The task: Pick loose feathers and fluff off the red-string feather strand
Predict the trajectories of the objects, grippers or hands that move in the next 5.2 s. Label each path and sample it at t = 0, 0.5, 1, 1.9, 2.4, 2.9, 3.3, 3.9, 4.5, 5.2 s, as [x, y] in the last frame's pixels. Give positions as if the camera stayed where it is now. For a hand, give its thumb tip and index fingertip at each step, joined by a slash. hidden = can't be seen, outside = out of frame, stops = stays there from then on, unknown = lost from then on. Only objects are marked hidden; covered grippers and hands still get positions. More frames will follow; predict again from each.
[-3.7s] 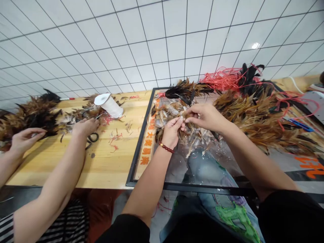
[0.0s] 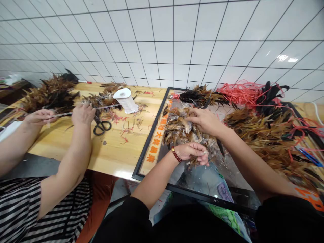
small bunch of brown feathers: [194, 160] [195, 161] [189, 134] [205, 118] [204, 118] [207, 118] [207, 118] [209, 118] stops
left hand: [203, 156]/[202, 161] [204, 157]/[201, 162] [192, 120]/[189, 127] [208, 105]/[208, 108] [208, 106]/[208, 109] [210, 109]/[211, 113] [209, 109]/[211, 114] [220, 109]/[214, 116] [220, 111]/[213, 118] [223, 110]/[216, 116]
right hand: [194, 121]/[185, 121] [189, 128]/[184, 130] [203, 116]/[200, 117] [211, 108]/[208, 108] [209, 113]/[205, 114] [213, 112]/[212, 111] [215, 108]/[212, 108] [216, 109]/[215, 110] [215, 109]/[216, 106] [220, 116]/[218, 98]

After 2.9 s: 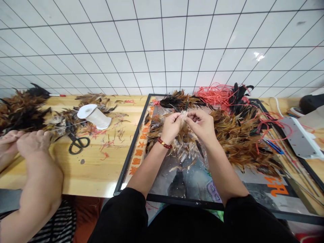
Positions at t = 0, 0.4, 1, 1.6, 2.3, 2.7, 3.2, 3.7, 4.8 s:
small bunch of brown feathers: [183, 125] [183, 125] [183, 125] [182, 127] [183, 128] [182, 132] [181, 131] [185, 128] [183, 131]
left hand: [184, 115]/[186, 119] [184, 116]/[186, 120] [190, 117]/[188, 123] [191, 118]/[187, 125] [192, 117]/[189, 123] [194, 120]/[191, 127] [191, 118]/[188, 124] [193, 119]/[192, 121] [192, 119]/[188, 127]
right hand: [187, 118]/[186, 118] [187, 115]/[186, 115] [188, 116]/[188, 117] [186, 117]/[188, 113] [191, 123]/[187, 106] [191, 118]/[188, 116] [213, 104]/[213, 109] [188, 117]/[189, 121] [192, 122]/[183, 112]

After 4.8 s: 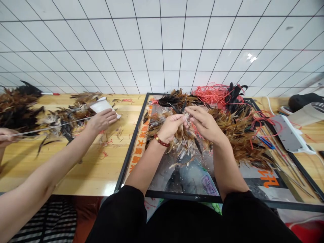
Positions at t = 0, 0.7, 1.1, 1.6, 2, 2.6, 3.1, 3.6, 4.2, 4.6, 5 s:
small bunch of brown feathers: [182, 128] [181, 127] [182, 131] [182, 104] [181, 113] [174, 110] [183, 107] [183, 127] stops
left hand: [191, 116]/[187, 124] [190, 115]/[186, 122] [193, 116]/[186, 124] [189, 117]/[185, 115] unknown
right hand: [191, 119]/[182, 110] [190, 118]/[182, 108] [191, 118]/[185, 118] [187, 113]/[190, 115] [183, 117]/[186, 118] [182, 116]/[181, 117] [191, 115]/[192, 118] [190, 119]/[186, 122] [190, 117]/[183, 111] [189, 118]/[182, 108] [189, 117]/[186, 111]

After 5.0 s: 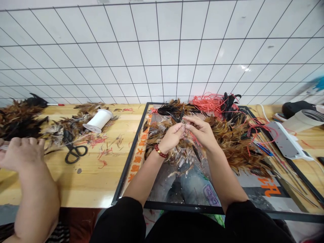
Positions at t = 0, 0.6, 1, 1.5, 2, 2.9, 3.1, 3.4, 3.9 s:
small bunch of brown feathers: [181, 135] [182, 137] [160, 143] [162, 146] [164, 144] [154, 127] [156, 127] [163, 127] [180, 129]
short piece of red string: hidden hidden hidden hidden hidden [192, 131] [191, 133] [195, 128] [188, 125]
left hand: [189, 125]/[187, 132] [190, 126]/[188, 133] [155, 127]/[157, 132] [156, 132]/[157, 138] [162, 128]/[163, 134] [152, 103]/[154, 113] [154, 105]/[157, 114] [165, 108]/[166, 116] [180, 120]/[184, 124]
right hand: [185, 126]/[183, 120] [188, 121]/[189, 125] [202, 132]/[200, 132] [192, 132]/[193, 131] [194, 130]/[197, 130] [190, 132]/[190, 132] [192, 132]/[192, 134] [195, 126]/[196, 129] [189, 124]/[190, 127]

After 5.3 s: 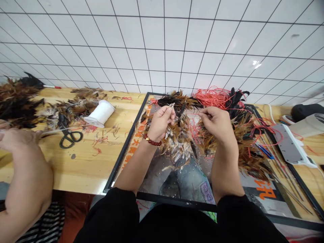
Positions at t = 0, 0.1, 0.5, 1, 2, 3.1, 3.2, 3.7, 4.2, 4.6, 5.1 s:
small bunch of brown feathers: [171, 118] [176, 122] [178, 128] [184, 132] [184, 134] [181, 127] [182, 128] [185, 132] [184, 130] [182, 130] [181, 128]
short piece of red string: [192, 113] [189, 115] [187, 123] [190, 125] [189, 126] [188, 117] [188, 117] [191, 126] [187, 119] [187, 120] [186, 117]
left hand: [176, 106]/[175, 115] [180, 109]/[179, 117] [180, 119]/[180, 125] [189, 125]/[187, 131] [188, 127]/[184, 133] [183, 115]/[182, 119] [183, 117]/[182, 122] [189, 126]/[189, 131] [183, 121]/[183, 128] [186, 118]/[188, 123] [186, 116]/[185, 116]
right hand: [200, 114]/[197, 116] [197, 115]/[193, 117] [190, 122]/[187, 125] [190, 121]/[187, 125] [192, 122]/[189, 125] [191, 114]/[190, 118] [191, 114]/[190, 117] [187, 118]/[187, 122] [189, 122]/[183, 116] [191, 118]/[189, 121] [187, 119]/[183, 114]

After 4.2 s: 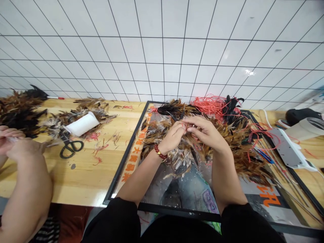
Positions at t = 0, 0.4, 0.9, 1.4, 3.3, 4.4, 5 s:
small bunch of brown feathers: [184, 136] [183, 137] [182, 135] [180, 134] [185, 134] [177, 118] [178, 116]
left hand: [183, 128]/[184, 135] [186, 125]/[188, 130] [186, 124]/[185, 123] [185, 127]/[184, 127] [184, 120]/[179, 125] [188, 127]/[183, 125] [188, 127]/[182, 126]
right hand: [189, 129]/[183, 123] [191, 125]/[189, 127] [187, 126]/[183, 122] [187, 127]/[183, 127] [194, 114]/[193, 119] [185, 122]/[185, 126] [188, 123]/[184, 123]

